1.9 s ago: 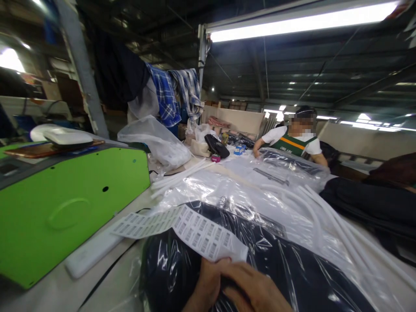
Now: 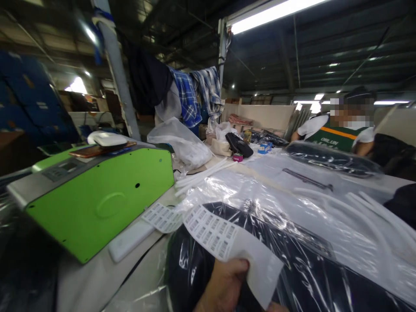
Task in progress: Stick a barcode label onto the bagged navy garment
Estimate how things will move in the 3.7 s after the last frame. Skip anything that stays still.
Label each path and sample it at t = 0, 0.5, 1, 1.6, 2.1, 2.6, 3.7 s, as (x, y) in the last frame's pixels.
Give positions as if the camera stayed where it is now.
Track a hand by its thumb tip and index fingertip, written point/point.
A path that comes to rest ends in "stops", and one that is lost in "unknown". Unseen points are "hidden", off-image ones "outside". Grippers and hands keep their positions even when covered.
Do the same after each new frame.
white sheet of barcode labels: (205, 231) (187, 180) (165, 197) stops
small white barcode label: hidden hidden outside outside outside outside (299, 289)
left hand: (246, 265)/(245, 245) (179, 188)/(183, 184) (228, 272)/(223, 281) (265, 311)/outside outside outside (291, 284)/(294, 288)

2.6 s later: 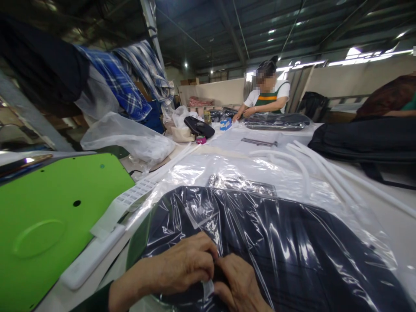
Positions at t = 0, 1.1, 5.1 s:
small white barcode label: (208, 289) (249, 228) (246, 234)
left hand: (209, 276)/(210, 286) (244, 228)/(246, 229) (203, 215)/(194, 212)
right hand: (214, 293)/(214, 273) (198, 288)/(202, 266) unknown

